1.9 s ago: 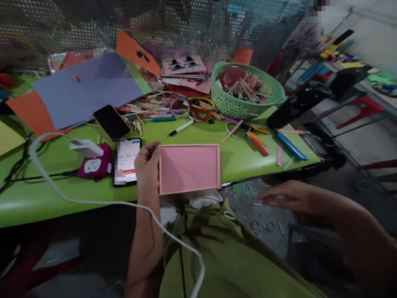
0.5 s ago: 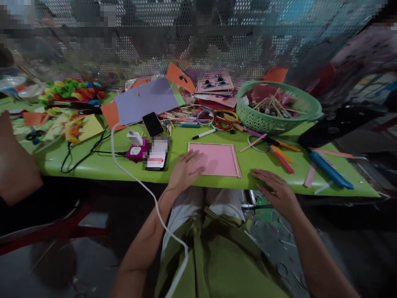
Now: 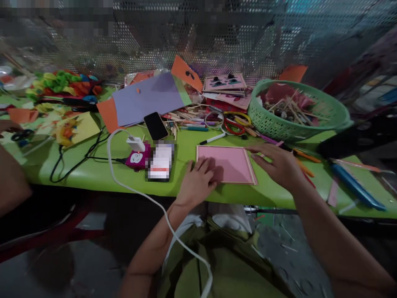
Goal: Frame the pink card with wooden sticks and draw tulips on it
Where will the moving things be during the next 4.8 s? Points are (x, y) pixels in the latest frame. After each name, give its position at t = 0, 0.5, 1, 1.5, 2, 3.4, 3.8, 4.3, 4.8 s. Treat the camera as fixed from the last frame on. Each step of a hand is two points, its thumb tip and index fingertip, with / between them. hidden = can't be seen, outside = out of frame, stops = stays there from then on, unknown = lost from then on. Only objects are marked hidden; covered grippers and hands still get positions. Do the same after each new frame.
white marker with black cap: (212, 139) (212, 140) (220, 136) (219, 136) (218, 136) hidden hidden (221, 136) (221, 136)
teal marker: (195, 128) (195, 128) (195, 128) (195, 128) (195, 128) (195, 128) (198, 133) (240, 164) (246, 164)
small pale teal marker cap: (184, 127) (184, 127) (184, 127) (184, 127) (184, 127) (184, 127) (187, 133) (215, 168) (224, 174)
left hand: (217, 182)/(217, 170) (218, 184)/(219, 169) (216, 185)/(218, 171) (214, 186)/(218, 172) (217, 188)/(219, 174) (220, 188)/(220, 178) (206, 172)/(210, 161) (217, 172)/(218, 170) (228, 177)/(220, 181)
right hand: (251, 156)/(241, 151) (220, 139)/(214, 140) (225, 136)/(221, 137) (225, 137)/(220, 138) (224, 137)/(220, 139) (199, 129)/(196, 129) (202, 134)/(198, 135) (231, 161)/(233, 162) (237, 157)/(238, 165)

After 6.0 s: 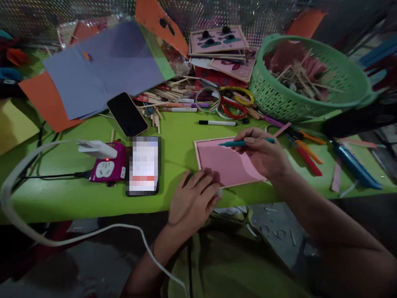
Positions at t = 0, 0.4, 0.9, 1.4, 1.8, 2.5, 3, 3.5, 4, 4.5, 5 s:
teal marker: (246, 143) (237, 145) (234, 147) stops
right hand: (240, 140)/(239, 141) (227, 143)/(230, 144) (224, 145)/(227, 147) (225, 146)/(228, 149) (224, 147)/(228, 150) (224, 147)/(228, 150) (223, 146)/(227, 148) (223, 146)/(227, 149) (222, 147)/(227, 152) (222, 148)/(229, 152) (223, 148)/(231, 151)

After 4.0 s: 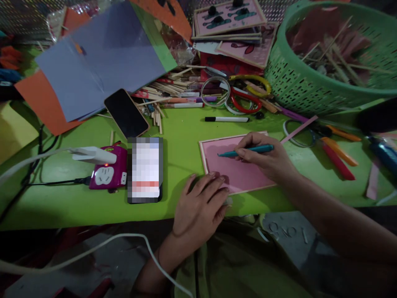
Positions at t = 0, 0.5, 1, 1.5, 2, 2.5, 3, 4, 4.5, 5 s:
teal marker: (246, 151) (247, 152) (249, 151) (250, 150) (251, 148) (250, 147) (250, 147) (267, 142) (253, 143) (252, 142)
right hand: (233, 150)/(238, 153) (232, 150)/(240, 154) (234, 149)/(242, 152) (235, 148)/(244, 152) (236, 146)/(244, 149) (235, 144)/(243, 148) (236, 145)/(244, 148) (254, 141)/(256, 139) (240, 141)/(246, 142) (238, 142)/(246, 142)

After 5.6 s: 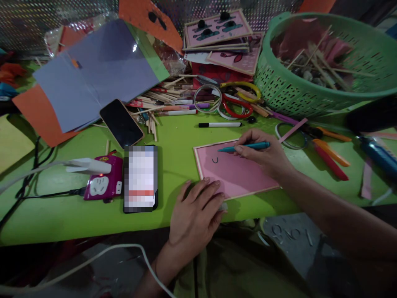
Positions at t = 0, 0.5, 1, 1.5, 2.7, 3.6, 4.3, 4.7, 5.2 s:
teal marker: (244, 148) (244, 148) (244, 149) (244, 149) (247, 149) (249, 146) (249, 145) (259, 151) (255, 152)
right hand: (230, 147)/(238, 147) (230, 147)/(238, 148) (230, 148)/(238, 149) (231, 149)/(239, 149) (233, 147)/(243, 150) (234, 144)/(244, 147) (235, 143)/(244, 146) (245, 148)/(253, 151) (240, 152)/(249, 154)

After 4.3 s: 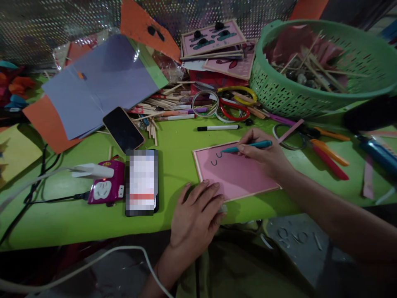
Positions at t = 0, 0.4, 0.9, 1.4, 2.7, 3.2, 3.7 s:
teal marker: (247, 147) (257, 153) (252, 154) (251, 154) (254, 155) (255, 154) (255, 151)
right hand: (233, 145)/(242, 148) (242, 150)/(251, 153) (238, 154)/(247, 156) (237, 153)/(246, 155) (239, 153)/(249, 157) (241, 150)/(251, 154) (239, 149)/(250, 152)

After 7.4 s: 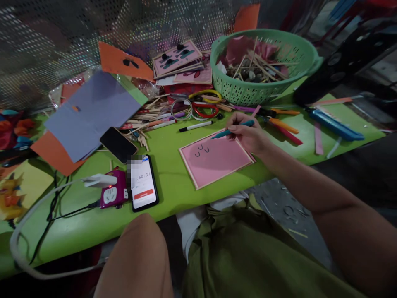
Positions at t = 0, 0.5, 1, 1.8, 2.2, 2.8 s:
teal marker: (233, 130) (237, 129) (246, 126) (224, 131) (220, 135) (186, 157)
small pale teal marker cap: hidden hidden (185, 165) (177, 142) stops
right hand: (227, 130)/(231, 130) (231, 126)/(235, 129) (239, 121)/(243, 126) (215, 134)/(219, 131) (213, 137)/(216, 135) (177, 162)/(175, 171)

